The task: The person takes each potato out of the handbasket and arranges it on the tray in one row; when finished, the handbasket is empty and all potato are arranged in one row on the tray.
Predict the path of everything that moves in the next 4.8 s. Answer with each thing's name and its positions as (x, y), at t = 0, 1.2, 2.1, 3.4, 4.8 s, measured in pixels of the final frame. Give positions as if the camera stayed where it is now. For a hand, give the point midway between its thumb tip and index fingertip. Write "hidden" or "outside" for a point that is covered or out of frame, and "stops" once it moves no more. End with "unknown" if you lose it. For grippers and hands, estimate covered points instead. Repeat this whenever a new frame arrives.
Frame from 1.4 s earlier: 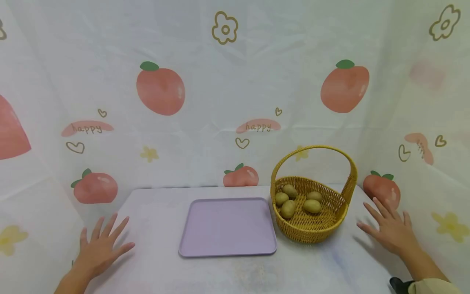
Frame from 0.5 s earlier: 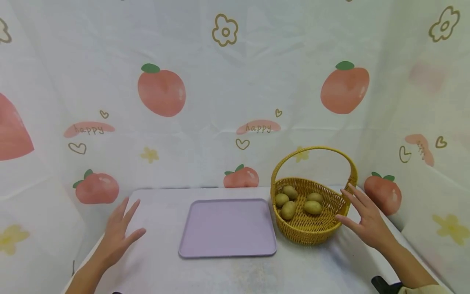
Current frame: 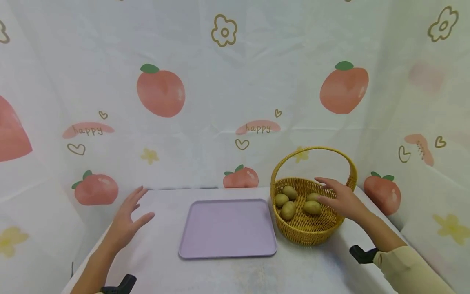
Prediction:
yellow-brown potato: (288, 211) (287, 212) (287, 214) (275, 201) (213, 221)
left hand: (147, 202) (181, 230) (182, 239) stops
right hand: (316, 189) (283, 210) (284, 217) (270, 200) (207, 224)

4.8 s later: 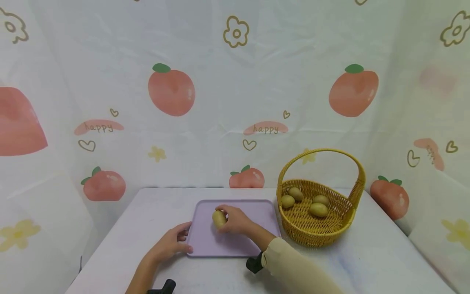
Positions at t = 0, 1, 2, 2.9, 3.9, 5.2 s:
yellow-brown potato: (220, 220) (196, 228) stops
right hand: (214, 223) (190, 230) (194, 231) (232, 221) (297, 189) (303, 215)

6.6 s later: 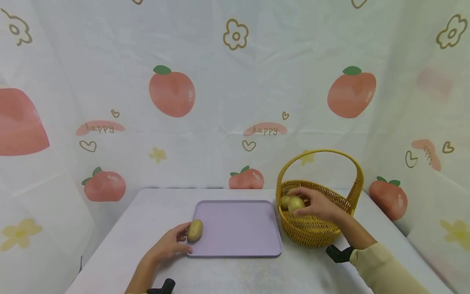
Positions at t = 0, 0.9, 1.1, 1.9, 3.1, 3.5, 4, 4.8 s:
yellow-brown potato: (296, 206) (245, 220) (234, 222) (210, 230) stops
right hand: (289, 206) (237, 222) (227, 224) (202, 229) (245, 210) (272, 198) (289, 188) (289, 196)

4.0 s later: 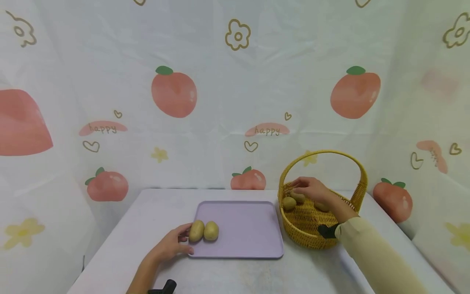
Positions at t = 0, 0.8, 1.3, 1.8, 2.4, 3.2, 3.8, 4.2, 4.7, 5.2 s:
yellow-brown potato: (298, 197) (294, 195) (295, 196) (299, 199) (301, 197) (279, 206) (245, 219) (229, 227) stops
right hand: (291, 189) (291, 197) (293, 200) (298, 204) (297, 199) (273, 209) (239, 222) (224, 230) (219, 232) (221, 234)

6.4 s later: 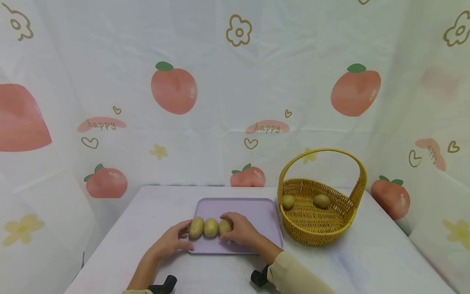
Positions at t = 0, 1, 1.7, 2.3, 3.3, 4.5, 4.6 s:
right hand: (217, 231) (217, 230) (226, 225) (265, 209) (285, 197) stops

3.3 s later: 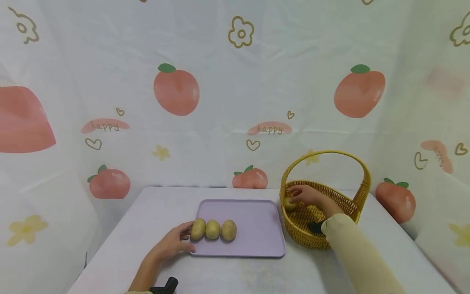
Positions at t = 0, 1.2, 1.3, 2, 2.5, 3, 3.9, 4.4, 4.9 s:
yellow-brown potato: (290, 203) (293, 199) (295, 197) (286, 210) (259, 222) (245, 229) stops
right hand: (287, 199) (290, 202) (290, 200) (282, 212) (254, 225) (240, 229) (245, 224) (276, 206) (301, 192)

